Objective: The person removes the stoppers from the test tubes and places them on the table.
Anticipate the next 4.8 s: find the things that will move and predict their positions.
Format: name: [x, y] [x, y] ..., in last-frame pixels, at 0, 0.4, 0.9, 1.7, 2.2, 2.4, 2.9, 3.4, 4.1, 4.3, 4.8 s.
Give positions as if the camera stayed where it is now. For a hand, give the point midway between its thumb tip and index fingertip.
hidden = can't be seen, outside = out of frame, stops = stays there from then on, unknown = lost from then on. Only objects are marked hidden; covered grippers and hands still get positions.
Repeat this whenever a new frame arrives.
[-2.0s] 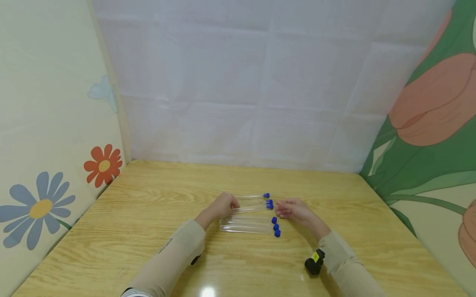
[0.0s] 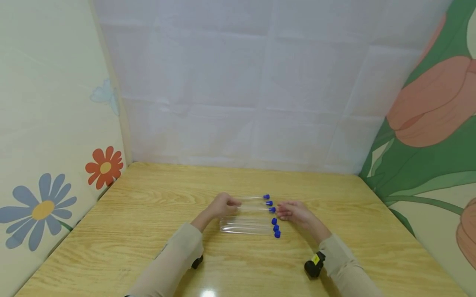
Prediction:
clear test tube: [250, 209] [251, 200] [252, 197] [256, 202] [259, 203] stops
blue stopper: [272, 210] [275, 196] [277, 193] [284, 200] [289, 204] stops
left hand: [242, 208] [244, 203] [243, 199] [240, 201] stops
right hand: [282, 208] [284, 207] [289, 201] [292, 196] [294, 204] [294, 206] stops

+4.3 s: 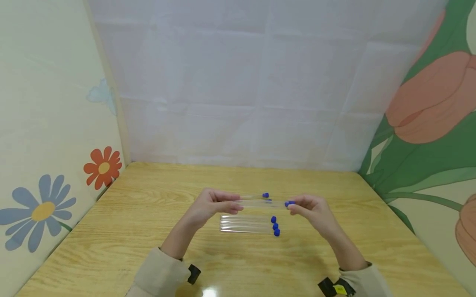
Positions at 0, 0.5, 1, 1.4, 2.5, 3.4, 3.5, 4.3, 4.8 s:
clear test tube: [258, 204] [257, 204] [257, 204] [256, 203] [253, 201] [251, 203] [250, 203] stops

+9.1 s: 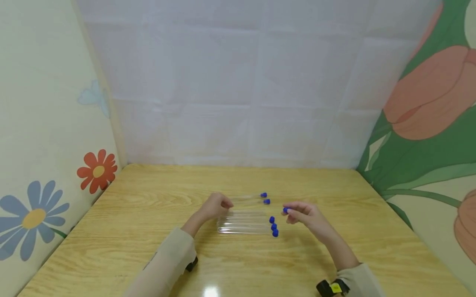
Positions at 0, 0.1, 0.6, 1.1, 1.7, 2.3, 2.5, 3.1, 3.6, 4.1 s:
blue stopper: [286, 210] [286, 210] [286, 212] [280, 203] [273, 207] [271, 211] stops
left hand: [233, 211] [234, 210] [231, 204] [228, 200] [228, 202] [228, 205] [228, 205] [227, 205] [229, 198] [234, 188]
right hand: [290, 211] [290, 212] [288, 216] [282, 206] [276, 210] [276, 213] [275, 214] [275, 214] [277, 203] [280, 197]

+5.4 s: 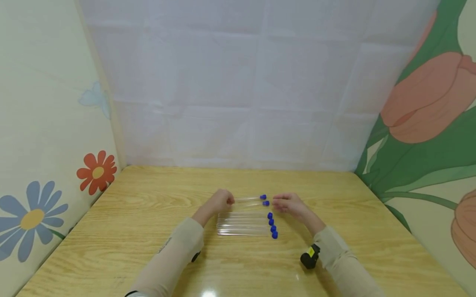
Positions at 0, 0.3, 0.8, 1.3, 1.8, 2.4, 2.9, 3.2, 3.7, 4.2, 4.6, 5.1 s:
clear test tube: [245, 205] [245, 206] [246, 205] [246, 204] [246, 202] [248, 199] [252, 199] [254, 201] stops
blue stopper: [266, 203] [266, 202] [267, 202] [267, 201] [268, 203] [273, 200] [281, 201] [283, 203] stops
right hand: [279, 202] [279, 203] [279, 204] [281, 204] [284, 203] [288, 195] [289, 195] [289, 200] [288, 207] stops

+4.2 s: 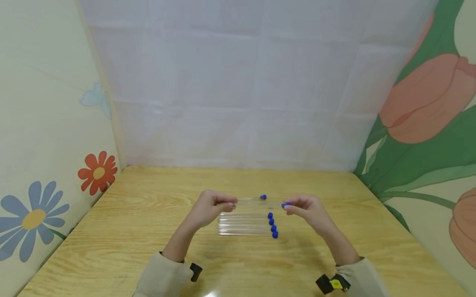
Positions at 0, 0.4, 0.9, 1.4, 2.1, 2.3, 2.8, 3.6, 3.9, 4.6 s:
blue stopper: [286, 205] [286, 205] [286, 204] [286, 207] [283, 206] [284, 204] [285, 203] [288, 200] [290, 198] [293, 195]
right hand: [289, 207] [290, 208] [289, 209] [291, 212] [285, 209] [285, 208] [287, 206] [292, 204] [293, 201] [295, 196]

